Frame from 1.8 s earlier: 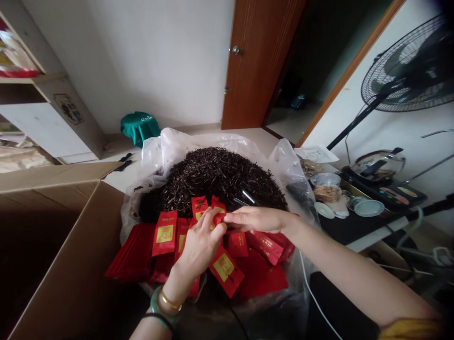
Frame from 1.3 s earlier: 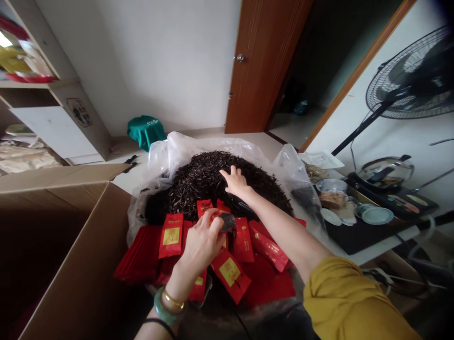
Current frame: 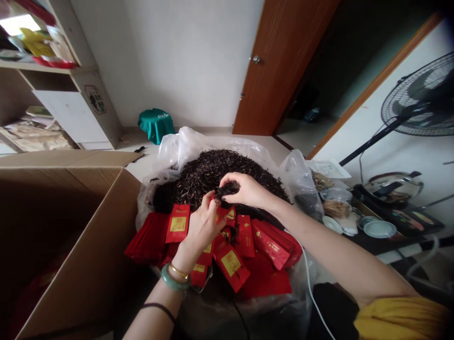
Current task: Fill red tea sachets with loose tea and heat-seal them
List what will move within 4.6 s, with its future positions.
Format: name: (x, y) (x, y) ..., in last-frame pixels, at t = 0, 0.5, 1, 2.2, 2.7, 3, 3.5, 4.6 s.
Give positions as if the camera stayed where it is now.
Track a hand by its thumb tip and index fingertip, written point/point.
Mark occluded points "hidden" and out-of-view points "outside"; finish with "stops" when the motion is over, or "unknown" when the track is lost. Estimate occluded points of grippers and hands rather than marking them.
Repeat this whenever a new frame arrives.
red tea sachet with gold label: (221, 213) (222, 213) (222, 212) (223, 212) (225, 211) (222, 209) (223, 204) (227, 211)
left hand: (222, 215)/(219, 202) (223, 214)/(220, 200) (224, 213)/(220, 199) (226, 214)/(222, 199) (227, 213)/(223, 198) (225, 212)/(215, 191) (229, 216)/(220, 198) (241, 222)/(235, 214)
right hand: (224, 198)/(220, 190) (229, 197)/(223, 196) (228, 197)/(222, 200) (232, 201)/(230, 203) (232, 200)/(229, 203) (225, 201)/(220, 201) (233, 202)/(232, 207) (233, 214)/(237, 219)

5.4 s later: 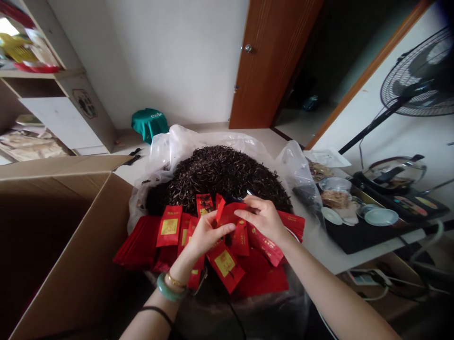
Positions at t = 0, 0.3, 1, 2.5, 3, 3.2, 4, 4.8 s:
red tea sachet with gold label: (227, 215) (230, 224) (227, 226) (230, 233) (231, 235) (231, 236) (230, 239) (224, 237)
black handheld heat sealer: (250, 195) (250, 195) (250, 195) (246, 220) (244, 219) (244, 218) (241, 219) (255, 197)
left hand: (236, 225)/(233, 214) (229, 216)/(224, 209) (235, 223)/(232, 214) (242, 232)/(240, 228) (245, 236)/(239, 228) (244, 233)/(238, 228) (244, 236)/(239, 227) (231, 217)/(225, 221)
right hand: (233, 210)/(237, 214) (235, 212)/(236, 214) (232, 213)/(231, 216) (244, 232)/(236, 210) (244, 225)/(235, 214) (243, 224)/(234, 213) (241, 224)/(234, 213) (254, 204)/(254, 194)

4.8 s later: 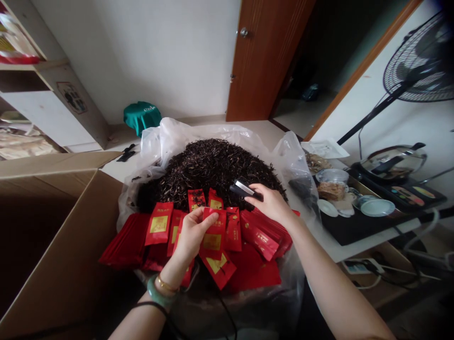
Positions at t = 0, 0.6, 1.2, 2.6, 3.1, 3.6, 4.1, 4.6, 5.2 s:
red tea sachet with gold label: (213, 234) (220, 242) (217, 241) (206, 252) (207, 246) (226, 241) (225, 247) (227, 250) (225, 252)
black handheld heat sealer: (248, 192) (254, 204) stops
red tea sachet with gold label: (159, 223) (159, 223) (159, 223) (173, 218) (175, 234) (179, 257) (183, 256) (189, 257) (191, 260)
left hand: (219, 214)/(215, 217) (219, 213)/(219, 229) (214, 210)/(211, 228) (182, 222)/(164, 199) (189, 219)/(175, 200) (193, 227)/(191, 216) (189, 224)/(191, 227) (200, 223)/(200, 226) (204, 216)/(200, 215)
right hand: (247, 199)/(247, 188) (221, 215)/(224, 218) (221, 217)/(220, 212) (200, 224)/(203, 221) (202, 222)/(207, 222) (220, 216)/(224, 217) (218, 218)/(223, 210) (216, 220)/(220, 210) (211, 221)/(216, 210)

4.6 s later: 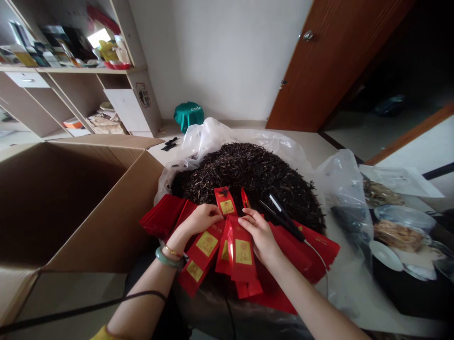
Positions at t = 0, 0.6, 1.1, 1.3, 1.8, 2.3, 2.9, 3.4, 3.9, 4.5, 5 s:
red tea sachet with gold label: (243, 251) (241, 252) (238, 252) (231, 258) (209, 231) (228, 256) (217, 255) (227, 269) (214, 260) (212, 274) (124, 190)
red tea sachet with gold label: (248, 286) (248, 286) (248, 286) (248, 286) (248, 286) (248, 286) (240, 254) hidden hidden hidden hidden
red tea sachet with gold label: (245, 199) (245, 199) (245, 199) (245, 199) (245, 199) hidden hidden hidden (235, 213) hidden hidden
left hand: (221, 218)/(220, 220) (227, 212)/(223, 209) (234, 218)/(230, 212) (229, 222)/(225, 224) (207, 198)/(205, 202) (232, 220)/(235, 222) (219, 211)/(219, 214) (235, 231)/(236, 235) (219, 216)/(219, 223) (225, 226)/(224, 228) (80, 156)/(86, 161)
right hand: (239, 219)/(244, 211) (234, 217)/(240, 209) (232, 218)/(242, 214) (228, 222)/(239, 222) (239, 223)/(236, 208) (240, 218)/(231, 218) (248, 228)/(241, 225) (244, 226)/(236, 229) (224, 212)/(232, 193) (238, 220)/(232, 210) (255, 206)/(250, 203)

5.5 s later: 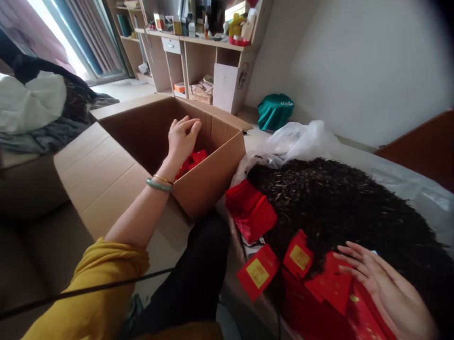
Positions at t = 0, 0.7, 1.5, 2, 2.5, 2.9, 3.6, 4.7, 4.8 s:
red tea sachet with gold label: (299, 255) (302, 256) (305, 250) (351, 222) (179, 146) hidden hidden hidden hidden
red tea sachet with gold label: (258, 272) (258, 272) (258, 272) (258, 272) (258, 272) (275, 255) (201, 128) hidden hidden
red sachet with gold lettering: (336, 281) (337, 274) (352, 265) (355, 266) (358, 267) (379, 272) (364, 267) (350, 249) (352, 251)
left hand: (208, 126)/(211, 127) (310, 261)/(311, 223) (314, 250)/(317, 225) (332, 197)/(326, 197) (231, 165)/(222, 148) (268, 270)/(281, 245) (225, 137)/(198, 101) (343, 239)/(332, 221) (337, 240)/(331, 224)
right hand: (359, 254)/(348, 246) (335, 273)/(339, 250) (362, 264)/(362, 247) unknown

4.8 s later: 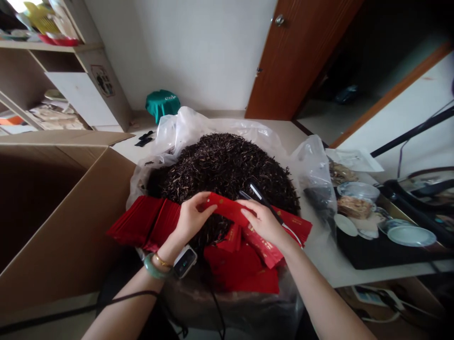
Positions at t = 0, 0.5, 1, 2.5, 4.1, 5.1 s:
left hand: (218, 207)/(213, 196) (227, 215)/(222, 203) (226, 214)/(227, 208) (225, 216)/(229, 216) (229, 228)/(235, 209) (223, 224)/(232, 208)
right hand: (242, 209)/(233, 203) (243, 205)/(244, 185) (242, 204)/(241, 210) (238, 211)/(231, 202) (236, 211)/(221, 217) (248, 205)/(220, 209)

